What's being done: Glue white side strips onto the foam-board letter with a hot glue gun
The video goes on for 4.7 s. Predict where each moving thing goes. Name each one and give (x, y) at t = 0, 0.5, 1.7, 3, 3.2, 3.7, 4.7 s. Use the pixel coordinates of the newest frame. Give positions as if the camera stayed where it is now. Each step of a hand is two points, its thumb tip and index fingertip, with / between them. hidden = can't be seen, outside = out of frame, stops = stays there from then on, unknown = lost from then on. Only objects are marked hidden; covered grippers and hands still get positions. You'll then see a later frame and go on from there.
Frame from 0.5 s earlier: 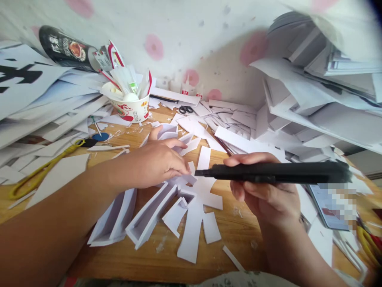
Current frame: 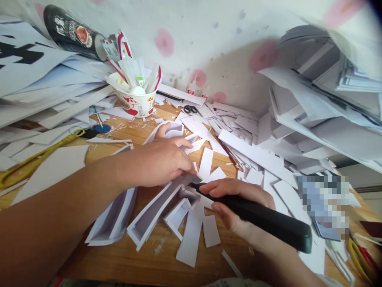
black utility knife: (254, 213) (239, 190) (239, 196) (218, 187) (239, 182) (295, 172) (267, 191)
small white foam-board strip: (194, 179) (195, 175) (195, 175) (195, 176) (201, 172) (267, 155) (277, 170)
left hand: (185, 169)/(192, 179) (188, 169)/(198, 174) (188, 169)/(196, 174) (184, 170)/(196, 176) (193, 171)/(206, 161) (288, 174)/(258, 173) (299, 186)/(268, 198)
right hand: (211, 206)/(215, 200) (212, 197)/(219, 189) (212, 202)/(213, 196) (203, 179)/(202, 174) (216, 176)/(217, 175) (288, 177)/(297, 150) (258, 192)/(259, 189)

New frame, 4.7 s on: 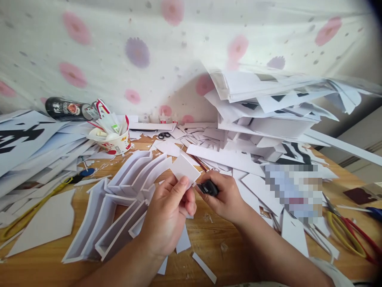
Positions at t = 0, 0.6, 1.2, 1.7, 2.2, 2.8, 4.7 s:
black utility knife: (208, 187) (210, 188) (216, 193) (218, 189) (218, 185) (202, 164) (213, 181)
blue hot glue gun: (376, 214) (376, 214) (376, 214) (376, 214) (376, 214) (376, 214) outside
small white foam-board strip: (185, 171) (194, 175) (202, 184) (207, 190) (211, 194) (221, 211) (151, 170)
left hand: (194, 177)/(187, 192) (202, 184)/(193, 197) (212, 191)/(199, 205) (216, 196)/(204, 213) (217, 199)/(207, 216) (230, 219)/(222, 228) (141, 168)/(144, 173)
right hand: (203, 190)/(200, 187) (207, 192)/(204, 191) (205, 193)/(205, 192) (202, 192)/(201, 189) (203, 188)/(202, 186) (206, 174)/(204, 165) (309, 215)/(293, 195)

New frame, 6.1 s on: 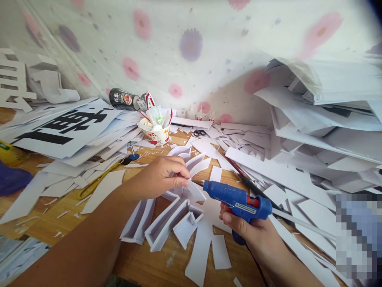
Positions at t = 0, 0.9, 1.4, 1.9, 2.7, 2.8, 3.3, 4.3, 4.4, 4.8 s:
blue hot glue gun: (239, 202) (228, 218) (230, 223) (231, 223) (243, 200) (241, 199) (241, 196) (243, 199) stops
left hand: (190, 180)/(189, 185) (186, 175)/(181, 185) (185, 171)/(181, 182) (185, 171)/(181, 182) (187, 170)/(189, 174) stops
right hand: (221, 213)/(221, 214) (221, 216)/(217, 212) (224, 215)/(220, 214) (222, 216)/(219, 211) (230, 217)/(219, 221) (229, 216)/(220, 222) (228, 212)/(222, 220) (225, 214)/(220, 219) stops

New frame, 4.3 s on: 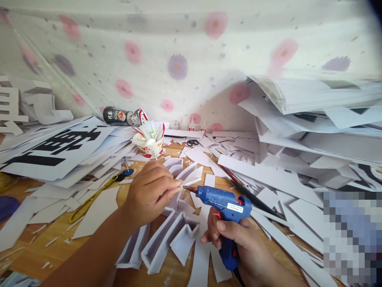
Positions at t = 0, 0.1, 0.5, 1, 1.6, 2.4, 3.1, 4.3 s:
blue hot glue gun: (226, 206) (227, 206) (228, 206) (229, 208) (231, 207) (232, 207) (233, 205) (235, 201)
right hand: (216, 222)/(213, 228) (216, 222)/(214, 230) (216, 221)/(215, 228) (215, 224)/(213, 223) (216, 220)/(213, 221) (216, 218)/(214, 220) (217, 215)/(216, 218) (218, 211)/(218, 219)

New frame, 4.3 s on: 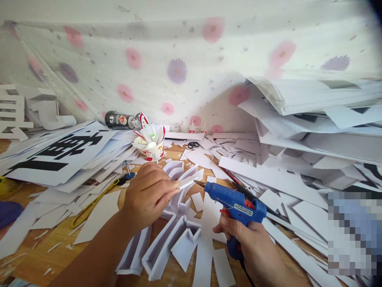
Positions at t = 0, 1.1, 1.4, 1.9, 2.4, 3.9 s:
blue hot glue gun: (236, 204) (237, 204) (238, 204) (238, 202) (235, 203) (243, 209)
left hand: (177, 184)/(180, 189) (175, 185)/(177, 189) (174, 187)/(177, 189) (174, 186)/(177, 188) (171, 184)/(174, 186) (172, 178)/(170, 182)
right hand: (219, 214)/(219, 222) (219, 213)/(220, 215) (220, 213)/(221, 213) (221, 211)/(222, 212) (221, 215)/(222, 213) (223, 220)/(220, 223)

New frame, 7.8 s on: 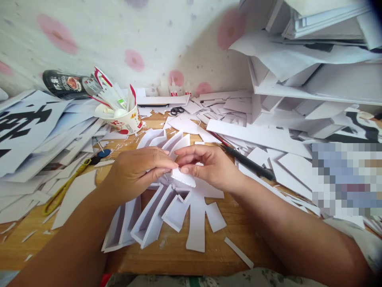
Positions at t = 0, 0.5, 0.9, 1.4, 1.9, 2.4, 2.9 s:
small white foam-board strip: (183, 177) (196, 163) (188, 172) (183, 174) stops
left hand: (168, 168)/(176, 171) (165, 162)/(171, 163) (165, 166)/(172, 169) (170, 173)/(174, 175) stops
right hand: (180, 172)/(175, 157) (196, 163)/(197, 159) (192, 174)/(193, 177) stops

